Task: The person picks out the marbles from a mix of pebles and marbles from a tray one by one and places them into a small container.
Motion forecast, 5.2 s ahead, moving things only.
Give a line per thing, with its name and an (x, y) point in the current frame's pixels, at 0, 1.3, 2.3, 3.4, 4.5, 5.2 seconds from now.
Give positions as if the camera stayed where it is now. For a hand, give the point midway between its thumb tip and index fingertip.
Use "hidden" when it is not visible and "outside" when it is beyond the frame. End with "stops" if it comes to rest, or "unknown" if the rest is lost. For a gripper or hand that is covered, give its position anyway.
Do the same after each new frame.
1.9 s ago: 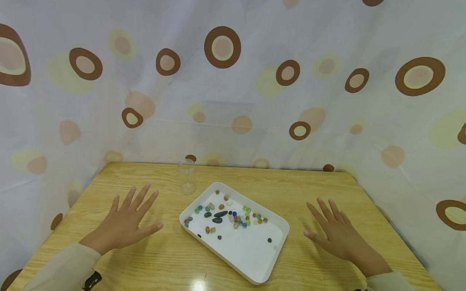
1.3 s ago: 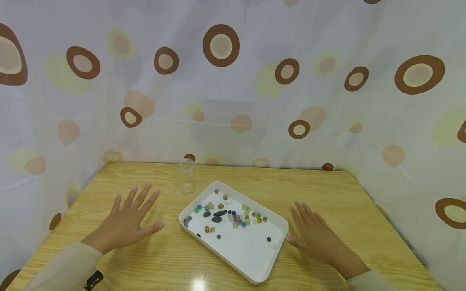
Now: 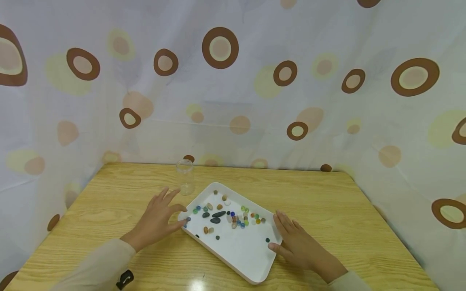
dark smoky marble: (185, 225) hidden hidden (185, 164) (184, 165) (186, 188)
left hand: (193, 215) (193, 216) (197, 213) (194, 166) stops

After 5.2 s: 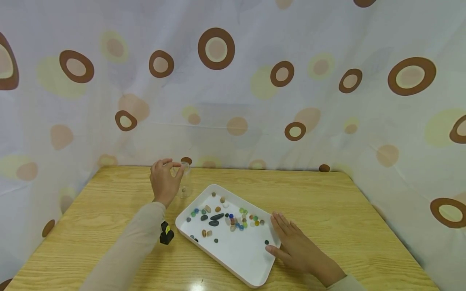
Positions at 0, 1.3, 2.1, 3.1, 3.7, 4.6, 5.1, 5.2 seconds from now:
blue glass marble: (192, 237) (192, 237) hidden hidden (202, 196) (179, 167) stops
left hand: (190, 165) (201, 225) (202, 231) (200, 229) (211, 196) (191, 165) stops

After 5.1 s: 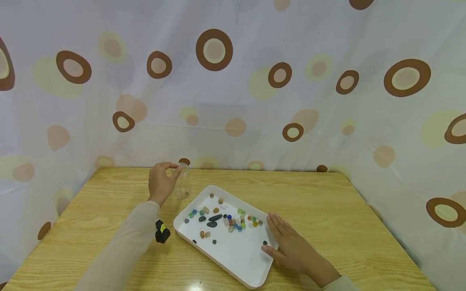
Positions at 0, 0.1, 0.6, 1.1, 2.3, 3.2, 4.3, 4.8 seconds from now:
blue glass marble: (178, 167) (179, 167) (185, 187) stops
green glass marble: (191, 215) (191, 215) (191, 215) (191, 215) (191, 215) hidden hidden (196, 192)
left hand: (188, 166) (188, 166) (188, 166) (188, 167) (199, 188) (200, 212) (201, 209) (203, 191)

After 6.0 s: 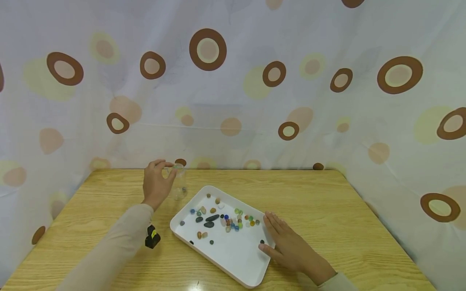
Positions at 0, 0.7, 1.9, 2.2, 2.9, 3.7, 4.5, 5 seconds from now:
green glass marble: (174, 168) (175, 169) (175, 196) stops
left hand: (183, 167) (183, 169) (183, 169) (183, 170) (203, 193) (201, 209) stops

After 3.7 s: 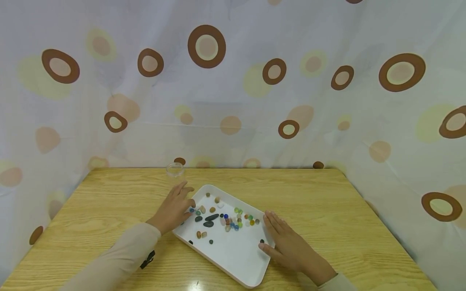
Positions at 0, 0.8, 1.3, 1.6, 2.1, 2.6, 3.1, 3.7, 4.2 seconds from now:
light blue glass marble: (192, 210) (192, 210) (195, 208) (196, 206) (187, 182) (174, 169) (172, 166) (172, 167) (176, 194)
left hand: (200, 208) (199, 208) (200, 207) (203, 203) (194, 182) (181, 169) stops

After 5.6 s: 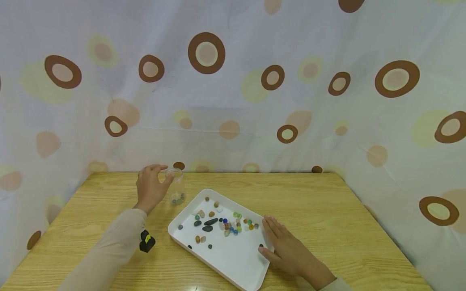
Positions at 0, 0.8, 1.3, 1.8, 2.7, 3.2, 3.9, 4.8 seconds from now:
brownish glass marble: (207, 199) (207, 199) (207, 199) (207, 201) hidden hidden (198, 182) (173, 172)
left hand: (179, 170) (215, 192) (217, 200) (215, 199) (208, 202) (211, 201) (205, 180) (182, 171)

